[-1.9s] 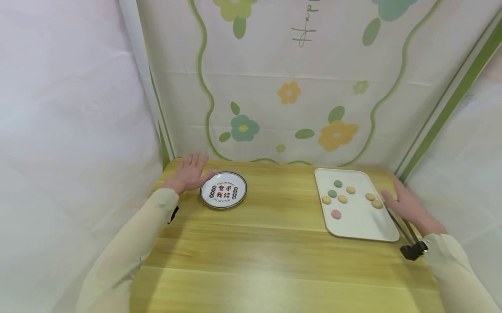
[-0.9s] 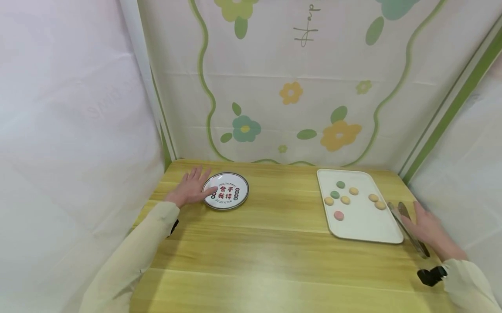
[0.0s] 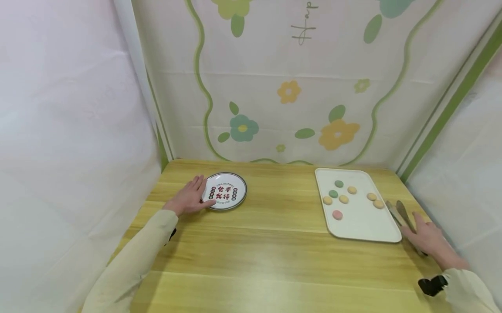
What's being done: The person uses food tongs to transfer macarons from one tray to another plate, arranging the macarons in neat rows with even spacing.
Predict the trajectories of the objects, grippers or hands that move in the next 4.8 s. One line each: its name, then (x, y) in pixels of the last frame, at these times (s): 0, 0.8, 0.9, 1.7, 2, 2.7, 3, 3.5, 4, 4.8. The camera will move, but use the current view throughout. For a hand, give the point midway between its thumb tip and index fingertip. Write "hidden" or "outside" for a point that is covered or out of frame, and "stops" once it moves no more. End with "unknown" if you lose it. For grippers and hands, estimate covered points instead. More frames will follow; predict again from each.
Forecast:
metal food tongs: (406, 225) (405, 222) (405, 223) (405, 223) (406, 222) (407, 220) (407, 219) (403, 214) (397, 211) (391, 210)
right hand: (414, 220) (411, 223) (411, 224) (413, 230) (416, 228) (415, 226) (415, 224) (411, 221) (404, 218) (400, 218)

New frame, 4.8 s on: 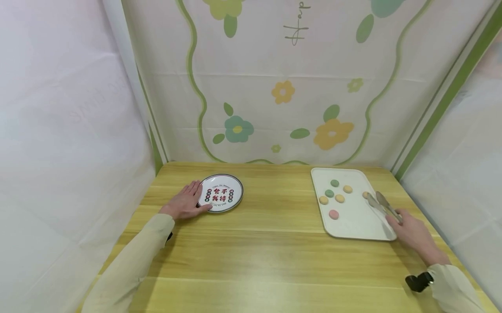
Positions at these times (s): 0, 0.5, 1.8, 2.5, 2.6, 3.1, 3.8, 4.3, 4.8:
metal food tongs: (387, 209) (387, 209) (386, 212) (387, 211) (387, 211) (384, 208) (375, 202) (366, 197) (351, 191)
right hand: (395, 216) (394, 217) (392, 220) (393, 217) (393, 217) (391, 214) (383, 209) (374, 203) (360, 199)

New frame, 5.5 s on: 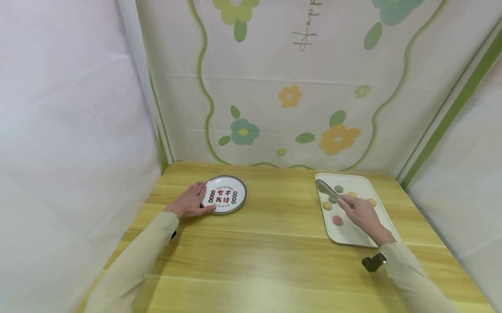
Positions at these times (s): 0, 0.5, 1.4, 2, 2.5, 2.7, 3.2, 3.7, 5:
metal food tongs: (333, 193) (318, 191) (290, 186) (273, 183) (253, 185) (247, 186) (236, 186) (231, 188) (236, 185)
right hand: (341, 202) (325, 201) (294, 194) (276, 190) (257, 191) (253, 196) (240, 195) (233, 195) (240, 194)

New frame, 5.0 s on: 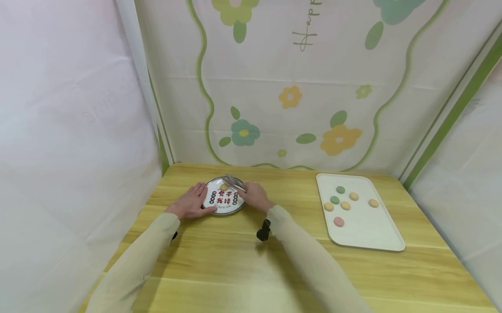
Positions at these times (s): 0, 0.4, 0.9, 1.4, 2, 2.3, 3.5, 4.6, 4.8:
metal food tongs: (237, 186) (239, 186) (246, 190) (263, 186) (286, 187) (297, 190) (337, 193) (370, 200) (375, 200)
right hand: (240, 195) (244, 196) (253, 197) (270, 196) (292, 197) (304, 199) (345, 203) (379, 209) (383, 210)

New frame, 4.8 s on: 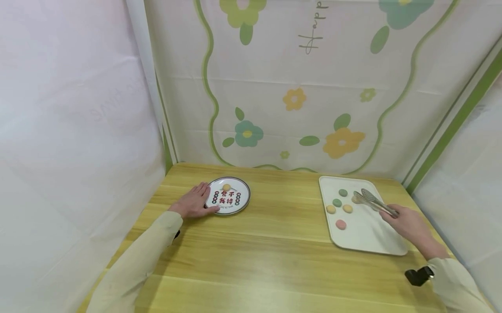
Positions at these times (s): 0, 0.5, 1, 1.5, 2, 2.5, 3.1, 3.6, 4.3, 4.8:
metal food tongs: (377, 203) (385, 206) (388, 209) (389, 210) (391, 212) (392, 212) (387, 206) (377, 200) (361, 192) (344, 189)
right hand: (385, 213) (393, 217) (397, 221) (397, 222) (399, 225) (399, 220) (394, 213) (385, 207) (369, 202) (351, 197)

